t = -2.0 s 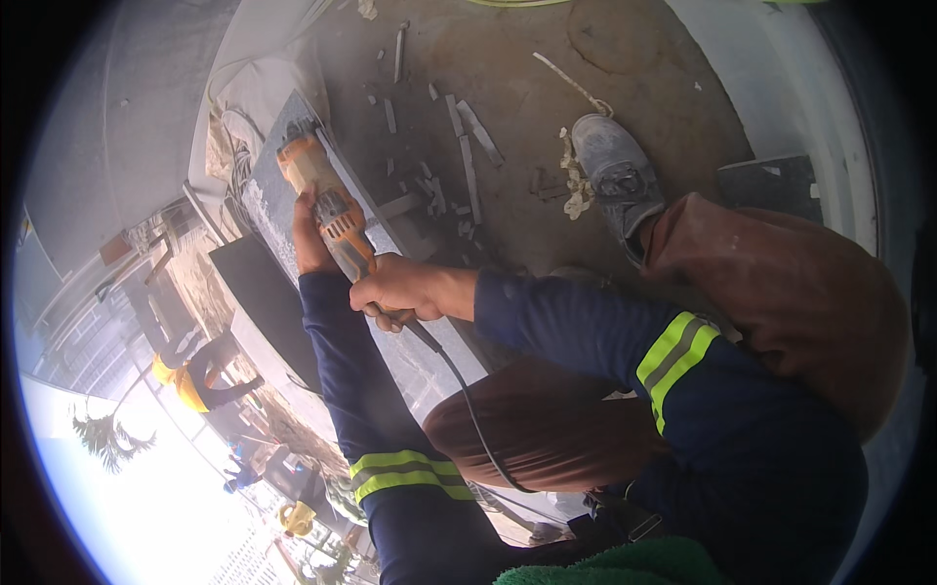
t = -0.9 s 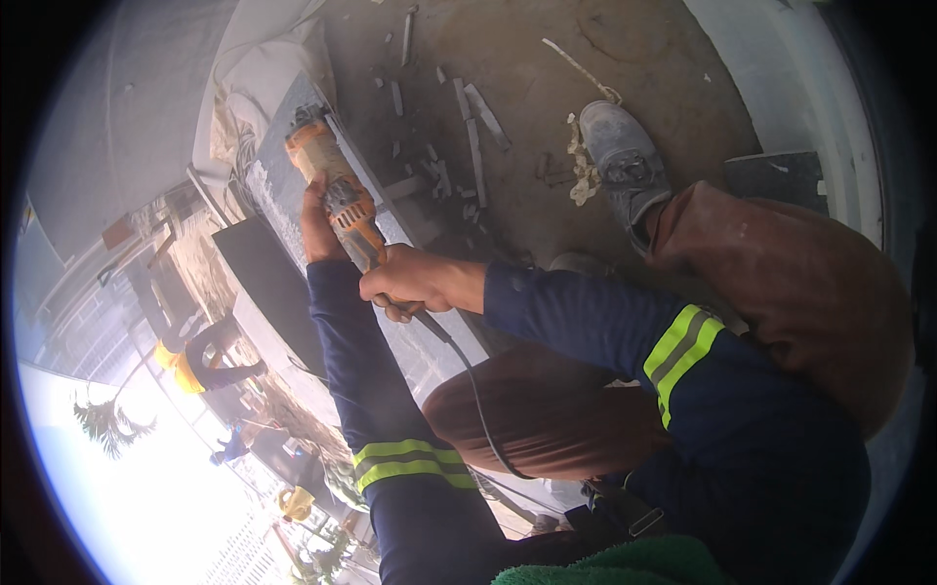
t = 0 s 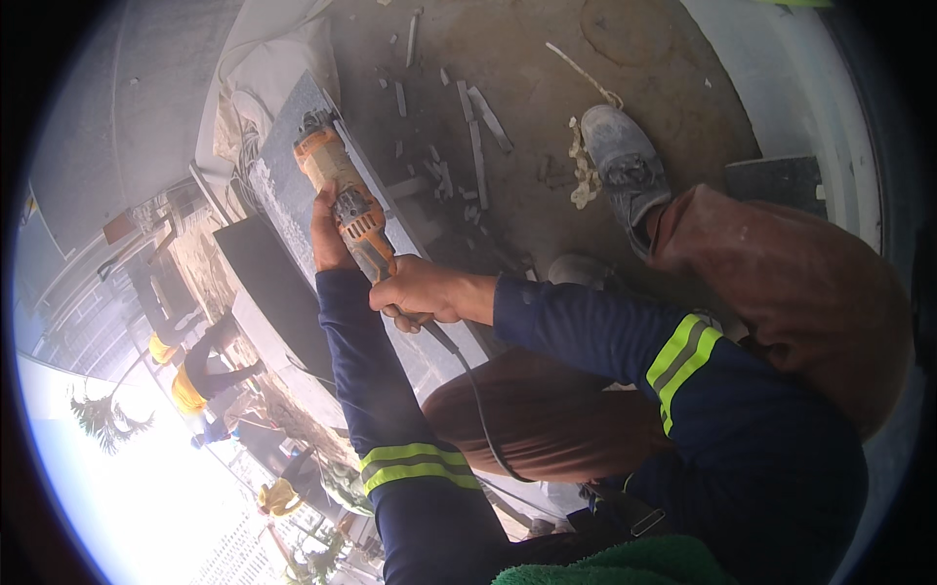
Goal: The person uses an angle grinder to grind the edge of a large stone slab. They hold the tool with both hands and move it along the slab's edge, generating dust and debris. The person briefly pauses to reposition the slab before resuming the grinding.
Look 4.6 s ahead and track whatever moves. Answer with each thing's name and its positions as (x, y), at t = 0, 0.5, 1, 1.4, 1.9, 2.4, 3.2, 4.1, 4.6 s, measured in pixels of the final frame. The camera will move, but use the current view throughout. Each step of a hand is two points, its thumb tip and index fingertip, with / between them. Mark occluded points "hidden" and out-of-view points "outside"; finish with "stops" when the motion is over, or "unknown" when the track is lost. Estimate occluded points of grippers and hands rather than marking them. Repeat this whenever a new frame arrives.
orange and gray angle grinder: (353, 209) (339, 188) (340, 184) (350, 201) (356, 212) (360, 224) (356, 220) (346, 186) (355, 203)
left hand: (325, 185)/(354, 184) (314, 163)/(345, 167) (318, 161)/(344, 162) (324, 177)/(351, 178) (327, 187)/(356, 186) (330, 199)/(361, 199) (328, 197)/(356, 194) (322, 162)/(349, 163) (327, 178)/(358, 179)
right hand: (378, 305)/(387, 307) (359, 281)/(367, 282) (358, 278)/(365, 277) (373, 296)/(383, 298) (381, 307)/(389, 310) (388, 323)/(397, 324) (382, 320)/(393, 325) (361, 279)/(369, 276) (376, 301)/(384, 299)

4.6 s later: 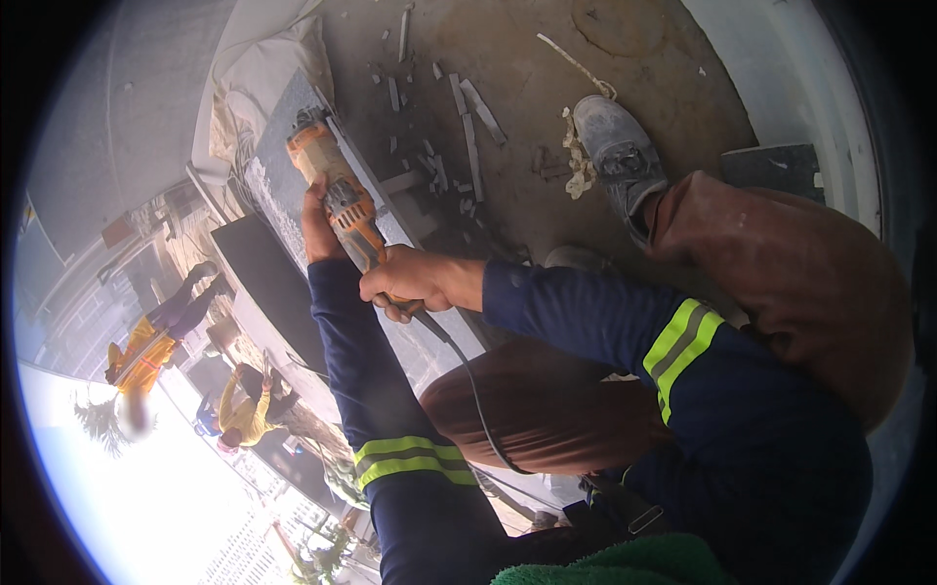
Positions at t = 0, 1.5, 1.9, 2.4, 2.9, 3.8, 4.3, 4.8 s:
orange and gray angle grinder: (343, 200) (364, 241) (352, 226) (346, 200) (348, 192) (372, 233) (375, 243) (366, 234)
left hand: (315, 177)/(346, 176) (332, 218)/(361, 214) (321, 201)/(351, 198) (320, 178)/(347, 177) (323, 172)/(350, 173) (339, 212)/(366, 206) (341, 221)/(370, 216) (332, 212)/(363, 207)
right hand: (364, 296)/(372, 294) (392, 344)/(404, 344) (378, 327)/(387, 328) (367, 298)/(375, 298) (368, 289)/(375, 286) (399, 335)/(410, 336) (405, 346)/(416, 346) (395, 336)/(406, 338)

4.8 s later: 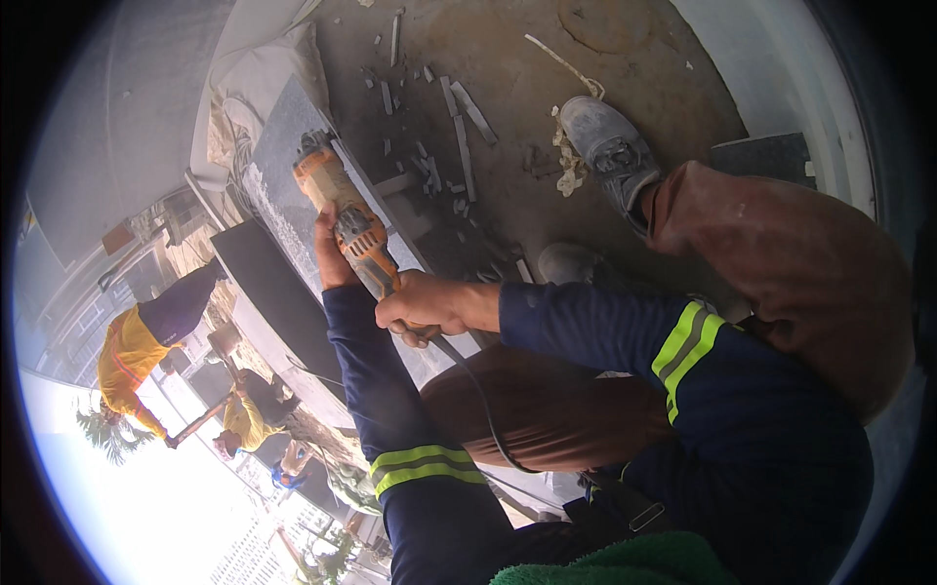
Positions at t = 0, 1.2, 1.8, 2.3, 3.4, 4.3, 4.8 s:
orange and gray angle grinder: (354, 225) (348, 198) (360, 223) (370, 234) (358, 221) (351, 207) (363, 236)
left hand: (323, 205)/(352, 201) (321, 179)/(348, 178) (326, 200)/(356, 198) (336, 213)/(366, 210) (325, 199)/(356, 198) (319, 188)/(351, 186) (332, 215)/(360, 209)
right hand: (381, 322)/(392, 323) (366, 291)/(374, 290) (384, 317)/(393, 316) (398, 331)/(405, 331) (381, 319)/(390, 318) (370, 300)/(380, 298) (390, 332)/(399, 331)

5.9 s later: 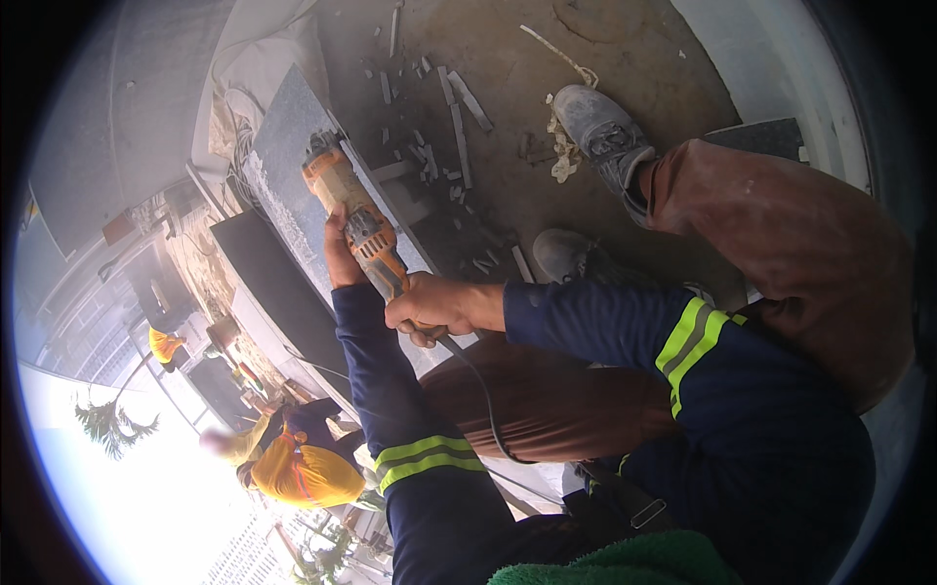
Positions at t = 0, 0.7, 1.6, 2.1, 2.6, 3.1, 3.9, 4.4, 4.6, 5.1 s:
orange and gray angle grinder: (365, 230) (346, 198) (354, 202) (365, 223) (370, 238) (363, 221) (349, 191) (355, 194) (362, 207) (373, 232)
left hand: (336, 208)/(362, 202) (315, 181)/(347, 179) (321, 183)/(352, 181) (334, 202)/(363, 201) (342, 217)/(368, 213) (332, 199)/(361, 198) (326, 173)/(351, 173) (330, 177)/(353, 174) (336, 189)/(359, 185) (341, 209)/(369, 206)
right hand: (391, 324)/(400, 323) (366, 289)/(374, 289) (374, 293)/(381, 292) (390, 318)/(399, 316) (397, 334)/(406, 332) (385, 317)/(395, 317) (365, 280)/(372, 279) (374, 285)/(380, 283) (382, 301)/(390, 299) (398, 326)/(407, 324)

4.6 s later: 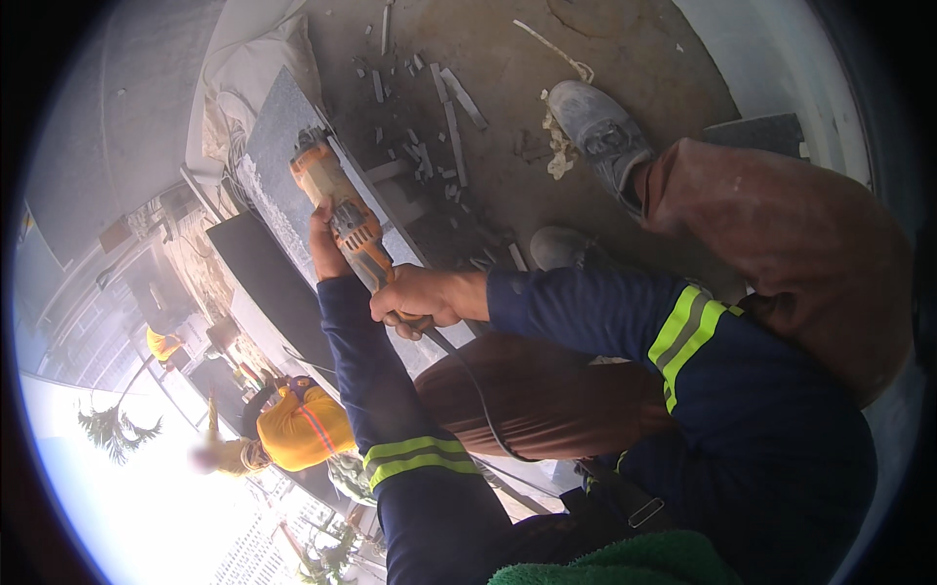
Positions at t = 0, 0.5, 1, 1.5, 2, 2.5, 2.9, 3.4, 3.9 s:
orange and gray angle grinder: (351, 221) (364, 246) (368, 259) (356, 240) (346, 212) (352, 212) (362, 240) (370, 257) (372, 260)
left hand: (325, 202)/(348, 196) (331, 222)/(359, 217) (336, 237)/(363, 229) (325, 218)/(355, 213) (314, 192)/(348, 193) (319, 191)/(351, 191) (330, 217)/(356, 212) (336, 234)/(366, 230) (338, 237)/(368, 232)
right hand: (375, 317)/(382, 315) (391, 341)/(401, 339) (398, 356)/(405, 355) (384, 336)/(394, 337) (367, 305)/(376, 304) (374, 306)/(381, 303) (387, 336)/(397, 334) (398, 354)/(408, 353) (400, 357)/(409, 358)

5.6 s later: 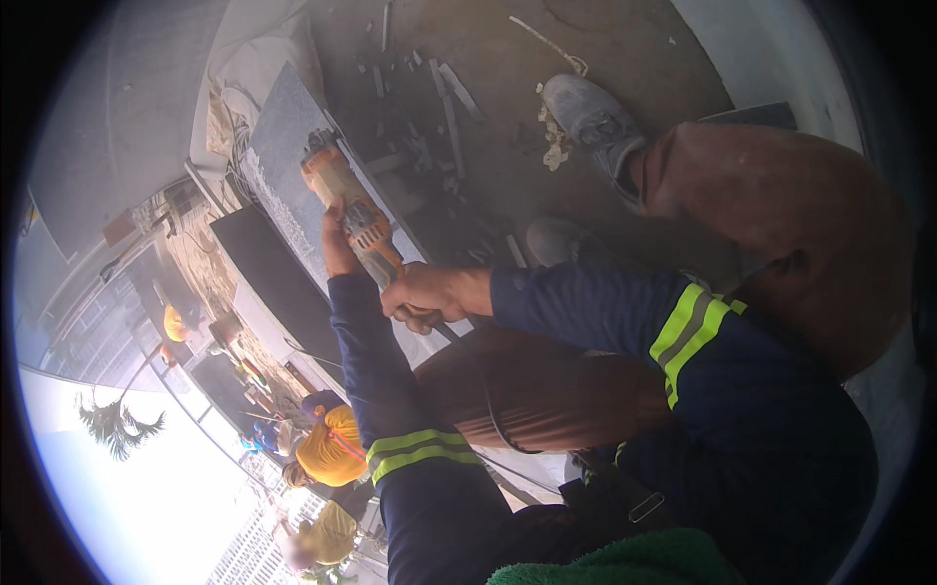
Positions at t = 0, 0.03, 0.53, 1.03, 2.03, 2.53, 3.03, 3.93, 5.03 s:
orange and gray angle grinder: (362, 221) (364, 223) (370, 241) (374, 259) (353, 220) (353, 208) (370, 240) (384, 260) (364, 213)
left hand: (334, 202)/(361, 198) (335, 203)/(361, 200) (340, 218)/(370, 217) (343, 237)/(373, 233) (327, 200)/(355, 198) (328, 190)/(353, 186) (341, 220)/(366, 215) (351, 237)/(380, 232) (333, 195)/(363, 193)
right hand: (386, 312)/(393, 310) (387, 314)/(394, 312) (398, 332)/(406, 331) (399, 353)/(407, 351) (375, 311)/(381, 310) (369, 297)/(379, 294) (395, 334)/(401, 332) (411, 353)/(418, 353) (385, 304)/(392, 299)

